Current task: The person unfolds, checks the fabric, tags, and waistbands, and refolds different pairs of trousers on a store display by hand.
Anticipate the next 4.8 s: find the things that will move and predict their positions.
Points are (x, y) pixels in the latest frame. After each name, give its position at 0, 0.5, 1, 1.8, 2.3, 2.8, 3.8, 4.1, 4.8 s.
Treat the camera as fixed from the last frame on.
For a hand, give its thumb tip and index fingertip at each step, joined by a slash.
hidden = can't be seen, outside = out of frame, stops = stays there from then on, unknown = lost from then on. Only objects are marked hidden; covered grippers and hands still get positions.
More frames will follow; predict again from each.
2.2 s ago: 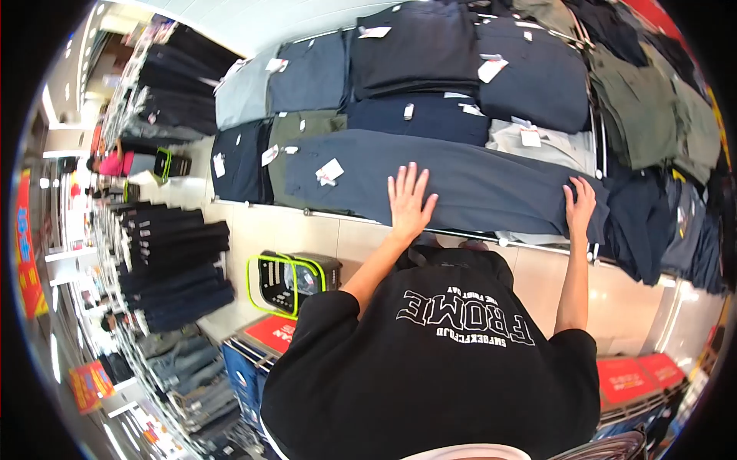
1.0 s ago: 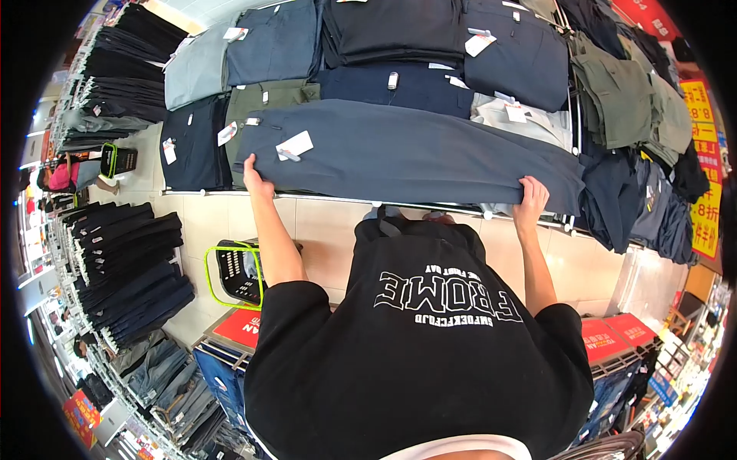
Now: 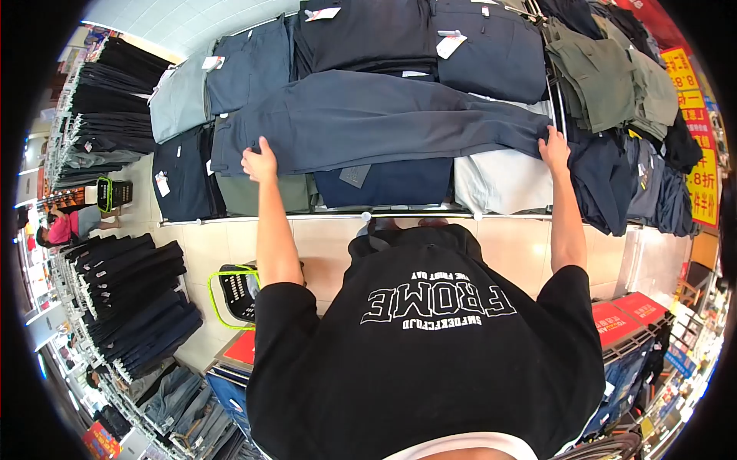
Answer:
slate blue trousers: (386, 118) (371, 122) (374, 121) (447, 139) (441, 144) (435, 146) (372, 143) (356, 142) (344, 144)
left hand: (259, 135)/(245, 148) (233, 160)/(229, 176) (208, 184)/(207, 182) (396, 147)/(377, 123) unknown
right hand: (540, 140)/(549, 127) (544, 143)/(555, 151) (568, 144)/(573, 140) (559, 178)/(563, 185) (542, 184)/(542, 190) (546, 181)/(547, 188) (551, 174)/(553, 179) (555, 176)/(553, 178) (555, 177)/(560, 182)

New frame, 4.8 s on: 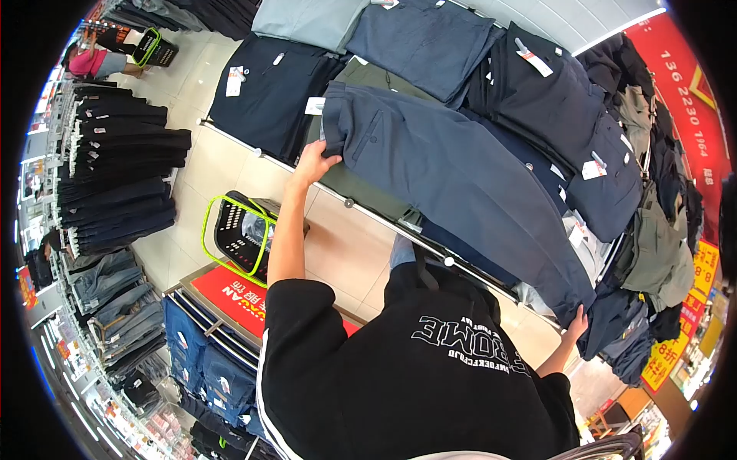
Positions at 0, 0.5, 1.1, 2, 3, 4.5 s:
slate blue trousers: (466, 184) (468, 229) (502, 283) (499, 236) (511, 229) (491, 220)
left hand: (340, 157)/(333, 148) (277, 132)/(270, 136) (265, 135)/(255, 136) (318, 143)/(301, 142) (338, 197)/(336, 187) (360, 238)/(358, 231)
right hand: (582, 305)/(580, 307) (635, 320)/(629, 313) (642, 327)/(638, 321) (600, 301)/(602, 305) (599, 314)/(601, 314) (588, 310)/(584, 310)

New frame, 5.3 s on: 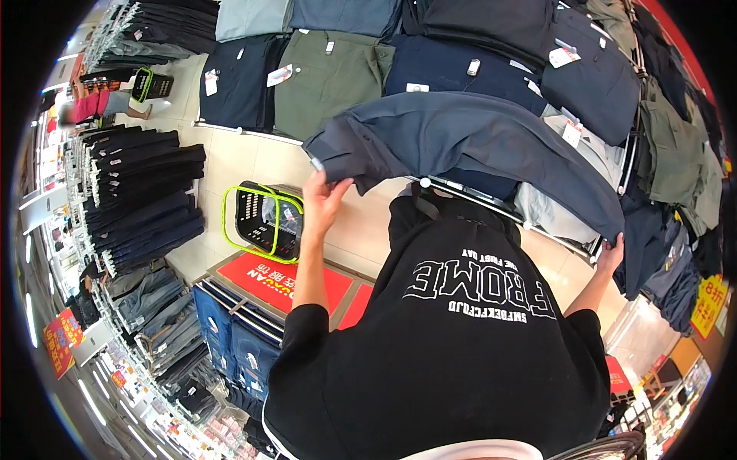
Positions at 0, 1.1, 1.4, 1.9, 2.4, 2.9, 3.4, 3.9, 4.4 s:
slate blue trousers: (466, 132) (464, 164) (454, 141) (479, 25) (464, 130) (449, 120) (421, 119) (416, 120) (399, 124)
left hand: (348, 180)/(343, 168) (259, 129)/(254, 134) (200, 105)/(204, 109) (176, 38)/(177, 47) (299, 131)/(296, 131) (314, 165)/(308, 152) (307, 167)/(299, 162) (322, 177)/(320, 168) (321, 172)/(318, 164)
right hand: (621, 234)/(618, 232) (693, 234)/(691, 230) (710, 245)/(706, 241) (715, 195)/(706, 199) (628, 224)/(618, 236) (584, 133)/(597, 132) (497, 102)/(509, 92) (349, 86)/(349, 69) (360, 59)/(367, 56)

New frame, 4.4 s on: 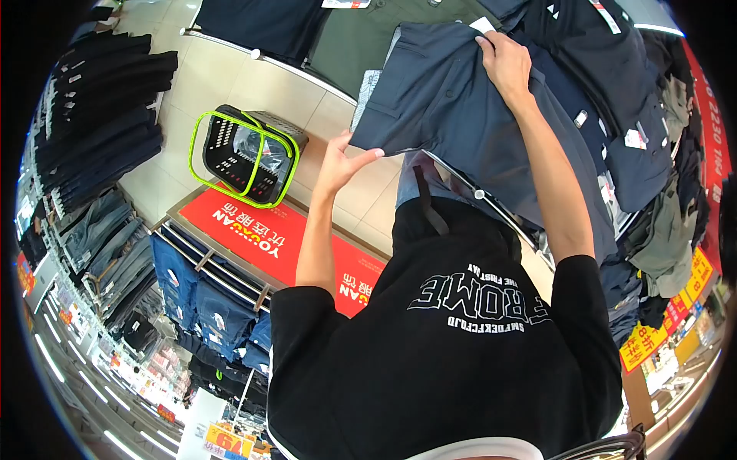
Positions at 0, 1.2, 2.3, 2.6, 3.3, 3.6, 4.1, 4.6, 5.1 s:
slate blue trousers: (501, 144) (544, 145) (540, 156) (550, 160) (535, 166) (543, 170) (549, 173) (538, 165) (541, 167)
left hand: (380, 155)/(374, 139) (372, 132)/(380, 122) (408, 187)/(404, 172) (387, 153)/(389, 153) (359, 146)/(354, 126) (382, 157)/(381, 131) (408, 166)/(413, 145) (345, 108)/(342, 110) (355, 133)/(354, 131)
right hand: (480, 38)/(485, 38) (424, 143)/(447, 132) (422, 201)/(439, 180) (461, 179)/(474, 156) (597, 273)/(591, 268) (594, 265)/(588, 258) (596, 256)/(588, 250) (595, 254)/(586, 247) (594, 251)/(585, 244)

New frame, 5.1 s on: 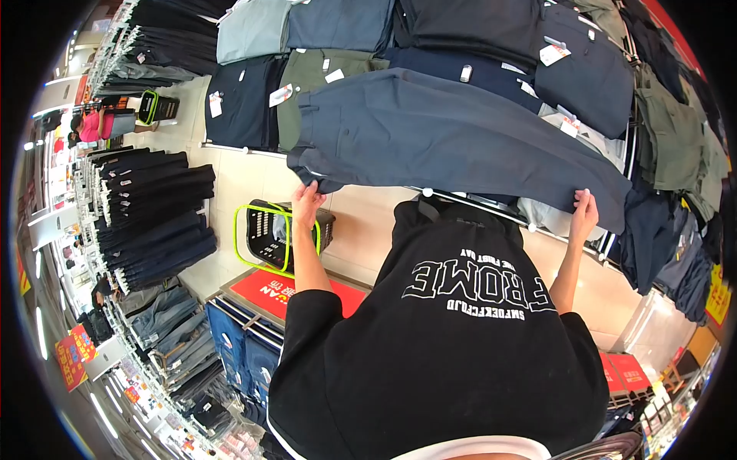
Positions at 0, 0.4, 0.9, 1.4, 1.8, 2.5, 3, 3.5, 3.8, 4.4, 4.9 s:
slate blue trousers: (464, 138) (461, 138) (462, 138) (467, 141) (508, 153) (507, 154) (522, 214) (510, 193) (531, 30) (481, 97) (477, 93)
left hand: (315, 182)/(316, 182) (311, 177)/(309, 170) (305, 179)/(295, 171) (313, 180)/(314, 169) (319, 186)/(329, 184) (293, 201)/(300, 193) (206, 179)/(208, 166) (217, 142)/(217, 155) (128, 77)/(130, 83) (155, 56)/(156, 66) (187, 111)/(192, 107)
right hand: (587, 191)/(578, 192) (583, 186)/(573, 188) (581, 185)/(572, 188) (593, 194)/(588, 194) (606, 227)/(615, 234) (619, 225)/(615, 227) (695, 251)/(690, 241) (702, 219)/(696, 217) unknown

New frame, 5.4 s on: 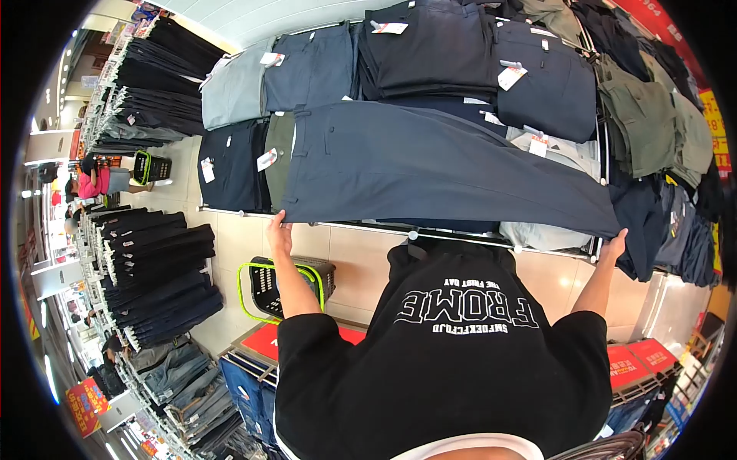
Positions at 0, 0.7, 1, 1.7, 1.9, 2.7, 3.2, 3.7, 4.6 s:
slate blue trousers: (435, 167) (456, 177) (489, 179) (509, 181) (502, 178) (518, 172) (502, 170) (503, 177) (511, 179)
left hand: (284, 212)/(282, 211) (334, 160)/(329, 158) (469, 144)/(473, 134) (472, 184)/(473, 174) (469, 179)/(473, 169) (478, 114)/(478, 105) (474, 208)/(476, 195) (468, 198)/(466, 198) (457, 183)/(451, 169)
right hand: (625, 228)/(617, 225) (637, 232)/(626, 227) (636, 238)/(622, 242) (601, 251)/(597, 256) (600, 243)/(598, 250) (637, 209)/(635, 208) (600, 215)/(606, 231) (603, 226)/(591, 237) (644, 230)/(640, 230)

